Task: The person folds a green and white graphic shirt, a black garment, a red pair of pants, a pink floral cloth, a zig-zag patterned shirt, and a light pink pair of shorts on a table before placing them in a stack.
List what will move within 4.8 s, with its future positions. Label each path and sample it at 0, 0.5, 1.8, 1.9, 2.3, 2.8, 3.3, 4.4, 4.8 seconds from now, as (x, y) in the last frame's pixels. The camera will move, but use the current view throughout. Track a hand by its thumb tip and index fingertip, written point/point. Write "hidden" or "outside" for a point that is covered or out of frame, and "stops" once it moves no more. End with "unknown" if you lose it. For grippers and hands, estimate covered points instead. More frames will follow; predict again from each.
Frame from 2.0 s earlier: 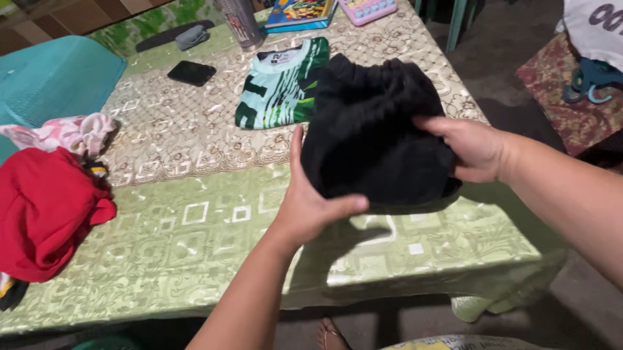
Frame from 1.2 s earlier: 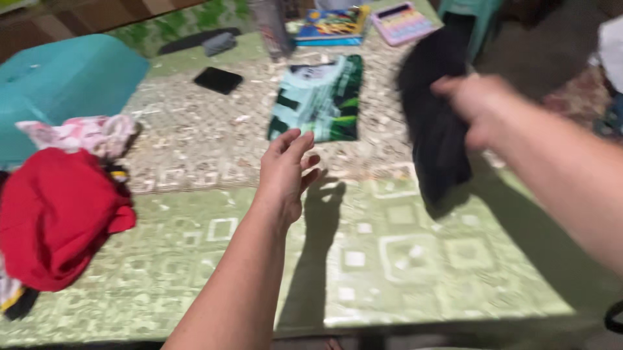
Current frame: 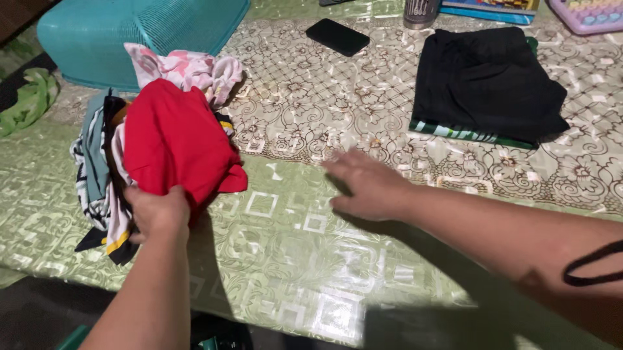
red pants: (178, 146) (318, 184) outside outside outside outside outside (555, 290) (564, 296)
left hand: (185, 187)/(132, 183) (384, 205)/(376, 179) outside outside (518, 235)/(509, 205) (391, 238)/(373, 201) (444, 247)/(438, 211) (432, 289)/(427, 244) outside
right hand: (329, 205)/(323, 159) (382, 162)/(357, 183) unknown

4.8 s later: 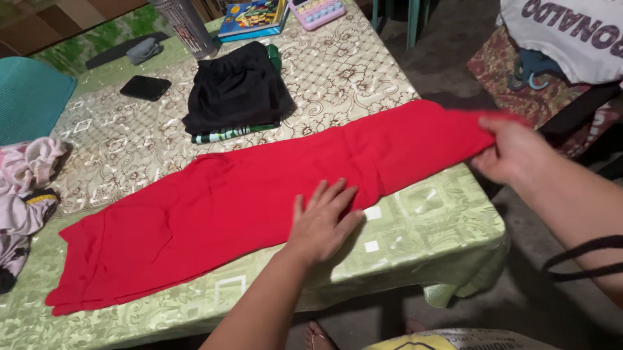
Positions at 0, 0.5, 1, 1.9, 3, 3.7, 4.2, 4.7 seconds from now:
red pants: (282, 190) (240, 196) (248, 195) (293, 189) (205, 230) (204, 217) (177, 117) (221, 86)
left hand: (354, 210)/(345, 184) (213, 188)/(244, 193) (222, 203)/(191, 186) (266, 195)/(265, 164) (111, 219)/(139, 221) (157, 226)/(150, 231) (118, 141)/(109, 151) (203, 125)/(192, 108)
right hand: (477, 116)/(472, 116) (341, 180)/(345, 162) (362, 166)/(388, 163) (421, 115)/(414, 131) (154, 209)/(158, 189) (204, 181)/(210, 194) (174, 81)/(167, 97) (238, 81)/(244, 51)

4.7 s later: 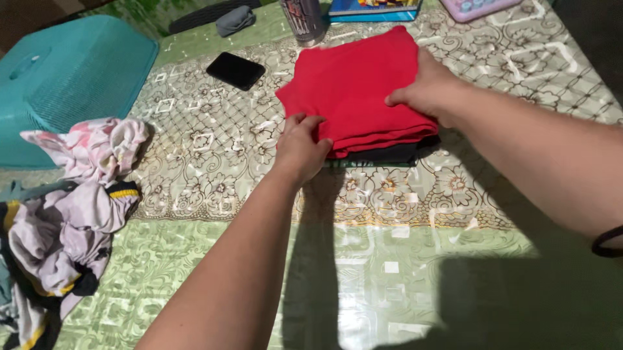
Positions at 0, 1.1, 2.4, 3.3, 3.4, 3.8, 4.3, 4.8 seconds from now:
pink floral cloth: (92, 148) (92, 148) (212, 144) (500, 286) (515, 291) (514, 265) (472, 262) (471, 280)
zig-zag patterned shirt: (12, 194) outside (78, 178) (169, 304) stops
light pink shorts with black and yellow trim: (60, 238) (27, 207) (94, 251) outside stops
left hand: (329, 142)/(320, 116) (69, 213)/(16, 201) (165, 228)/(157, 178) (389, 282)/(400, 234) (411, 307)/(429, 261) (349, 207)/(356, 205) (345, 254)/(349, 221) (348, 185)/(359, 189)
right hand: (389, 98)/(406, 56) (128, 192)/(121, 160) (178, 233)/(214, 208) outside (561, 316)/(598, 250) outside (498, 291)/(517, 243) (544, 319)/(503, 290)

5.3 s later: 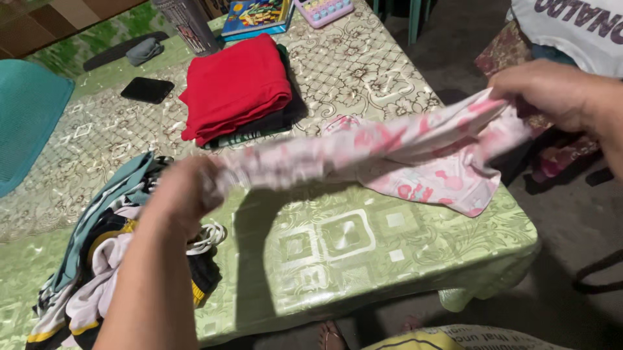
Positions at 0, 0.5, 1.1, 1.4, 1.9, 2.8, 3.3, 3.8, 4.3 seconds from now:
pink floral cloth: (380, 156) (351, 188) (350, 199) (352, 197) (350, 157) (364, 129) (378, 153) (380, 159) (351, 147)
left hand: (214, 157)/(216, 156) (329, 232)/(320, 231) (277, 221)/(236, 210) (279, 214)/(265, 211) (236, 152)/(232, 131) (269, 160)/(294, 157) (338, 210)/(340, 188) (337, 172)/(321, 152) (248, 99)/(255, 100)
right hand: (490, 89)/(485, 97) (375, 153)/(379, 152) (387, 84)/(410, 74) (376, 134)/(384, 122) (462, 89)/(451, 81) (334, 215)/(315, 148) (402, 176)/(397, 180) (405, 198)/(396, 140) (352, 102)/(333, 123)

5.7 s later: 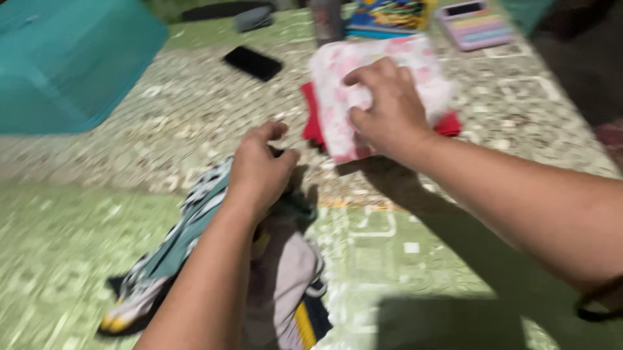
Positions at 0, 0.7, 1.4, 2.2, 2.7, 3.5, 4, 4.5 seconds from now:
pink floral cloth: (375, 92) (394, 105) stops
zig-zag patterned shirt: (190, 219) (369, 166) (573, 244) (532, 258) (559, 335) (540, 259) (548, 255) (581, 280)
left hand: (296, 155)/(281, 130) (333, 203)/(316, 182) (414, 276)/(397, 243) (402, 261)/(385, 214) (455, 297)/(425, 265) (371, 227)/(369, 233) (327, 225)/(337, 232) (415, 284)/(397, 263)
right hand: (361, 115)/(357, 84) (471, 105)/(444, 116) outside outside (595, 279)/(606, 247) outside outside outside

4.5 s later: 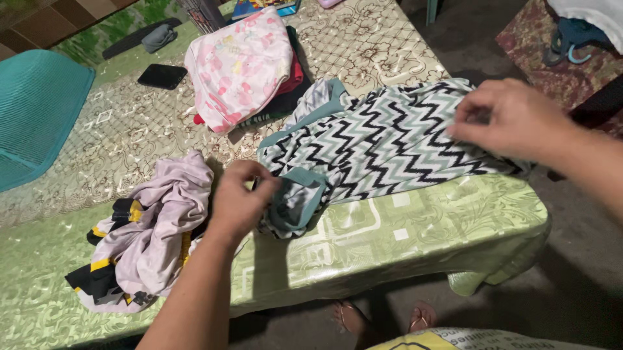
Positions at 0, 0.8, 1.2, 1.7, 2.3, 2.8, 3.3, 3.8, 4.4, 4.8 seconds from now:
zig-zag patterned shirt: (385, 144) (399, 140) (384, 164) (376, 137) (384, 181) (420, 165) (402, 162) (401, 172) (398, 169) (384, 170)
left hand: (275, 187)/(264, 177) (291, 202)/(280, 178) (289, 224)/(286, 207) (232, 197)/(248, 199) (292, 164)/(276, 154) (270, 208)/(277, 200) (307, 142)/(291, 149) (267, 204)/(257, 187) (335, 151)/(331, 151) (282, 92)/(287, 100)
right hand: (456, 134)/(467, 118) (479, 108)/(477, 103) (487, 156)/(483, 128) (512, 108)/(493, 98) (438, 102)/(440, 71) (512, 152)/(505, 142) (463, 109)/(468, 99) (513, 155)/(522, 144) (466, 156)/(466, 150) (439, 150)/(439, 134)

